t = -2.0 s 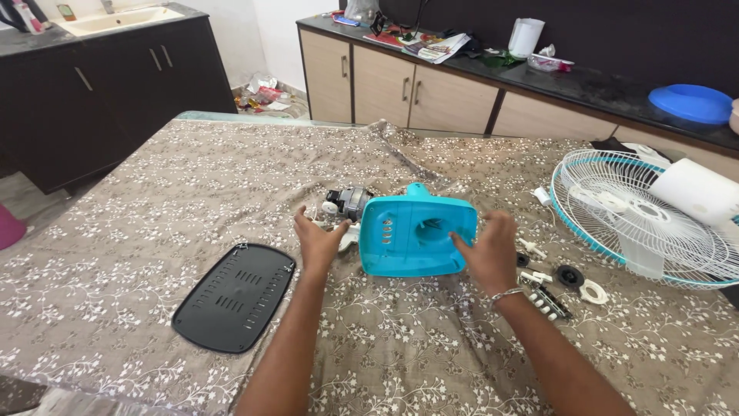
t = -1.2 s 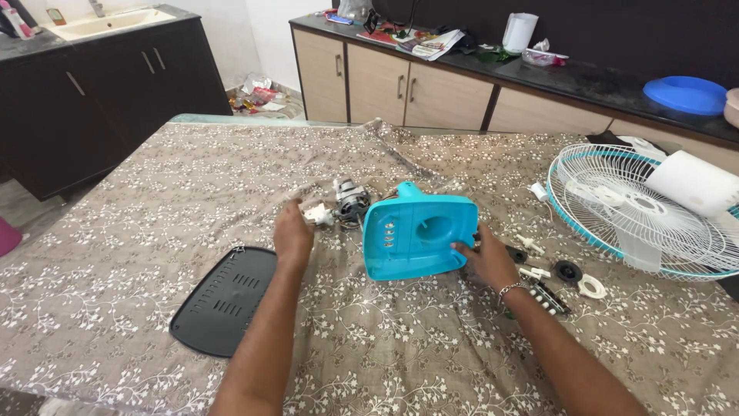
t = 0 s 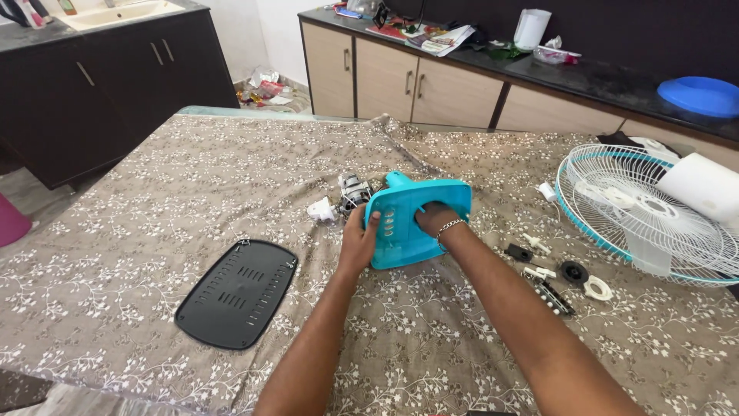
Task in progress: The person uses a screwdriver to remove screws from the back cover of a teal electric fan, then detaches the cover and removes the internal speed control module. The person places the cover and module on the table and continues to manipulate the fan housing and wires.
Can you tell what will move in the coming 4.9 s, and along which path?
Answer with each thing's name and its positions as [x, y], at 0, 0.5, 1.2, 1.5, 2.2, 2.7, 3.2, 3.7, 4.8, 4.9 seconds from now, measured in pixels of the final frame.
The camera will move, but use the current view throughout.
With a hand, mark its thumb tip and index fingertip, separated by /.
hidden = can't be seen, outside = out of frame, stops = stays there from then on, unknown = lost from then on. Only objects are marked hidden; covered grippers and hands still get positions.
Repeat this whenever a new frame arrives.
teal fan base housing: [416, 222] [396, 226] [404, 231] [410, 228] stops
white cylindrical capacitor with leads: hidden hidden [337, 218] [387, 231] [438, 266] [435, 271] [442, 272] [454, 274] [444, 267] [443, 265]
left hand: [377, 210]/[373, 205] [344, 210]/[342, 210] [359, 214]/[332, 202] [398, 235]/[382, 210] [446, 273]/[429, 232] [446, 283]/[440, 261] [431, 262]/[421, 245] [435, 263]/[428, 260] [437, 262]/[439, 254] [435, 263]/[437, 256]
right hand: [418, 219]/[413, 207] [420, 232]/[410, 223] [413, 260]/[417, 251] [423, 271]/[431, 255] [451, 260]/[452, 257] [447, 265]/[445, 256] [453, 257]/[444, 257] [464, 249]/[453, 245] [446, 266]/[448, 260] [445, 265]/[447, 258]

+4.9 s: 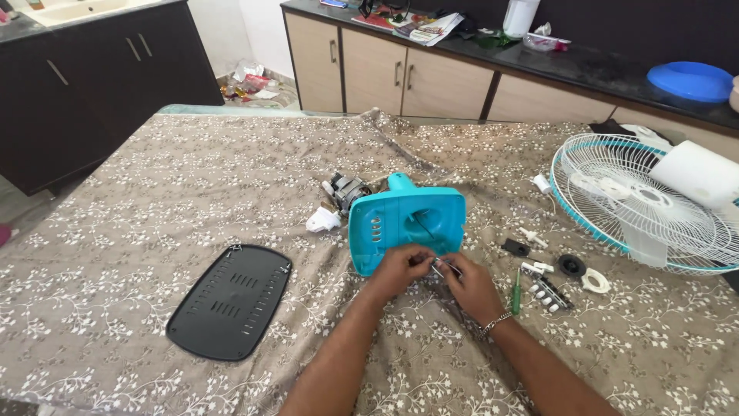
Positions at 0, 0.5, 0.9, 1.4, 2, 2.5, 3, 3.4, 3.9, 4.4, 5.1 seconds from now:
left hand: [430, 265]/[432, 257] [427, 265]/[431, 260] [431, 265]/[433, 268] [426, 261]/[428, 257] [426, 251]/[430, 263] [429, 265]/[429, 263] [426, 253]/[429, 270] [433, 267]/[431, 271] [431, 258]/[432, 262] [439, 274]/[437, 276] [430, 257]/[431, 271]
right hand: [440, 267]/[442, 260] [439, 272]/[442, 262] [440, 274]/[442, 264] [442, 267]/[442, 266] [448, 270]/[448, 260] [442, 271]/[445, 269] [446, 276]/[447, 269] stops

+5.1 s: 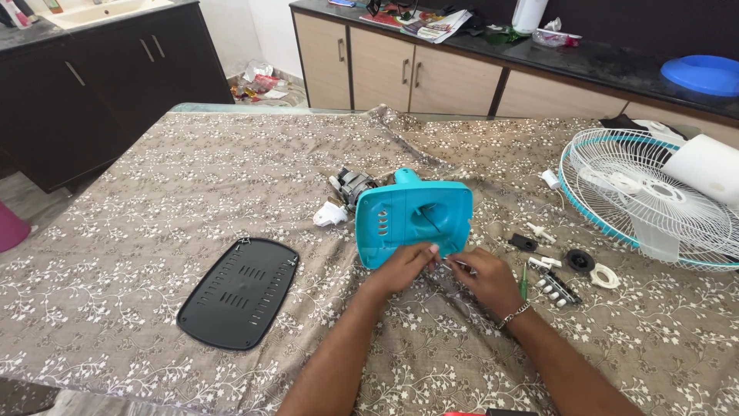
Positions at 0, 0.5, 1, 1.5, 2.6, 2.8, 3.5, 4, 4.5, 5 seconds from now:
left hand: [434, 248]/[436, 262] [439, 260]/[438, 256] [432, 249]/[434, 267] [438, 263]/[439, 257] [438, 258]/[438, 254] [431, 246]/[439, 262] [439, 262]/[438, 261] [438, 258]/[439, 265] [433, 245]/[439, 262] [441, 261]/[440, 258]

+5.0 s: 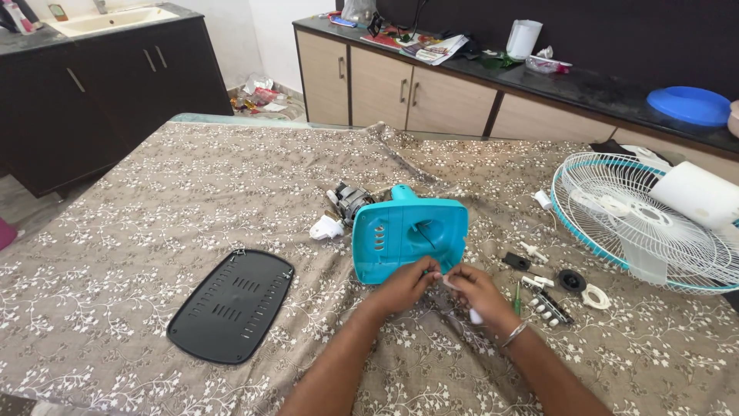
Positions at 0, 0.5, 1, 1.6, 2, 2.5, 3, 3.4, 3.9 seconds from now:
left hand: [437, 276]/[437, 273] [432, 260]/[436, 281] [438, 271]/[438, 278] [434, 270]/[435, 265] [436, 273]/[433, 284] [435, 270]/[432, 268] [430, 268]/[431, 283] [438, 283]/[439, 282] [432, 277]/[433, 282]

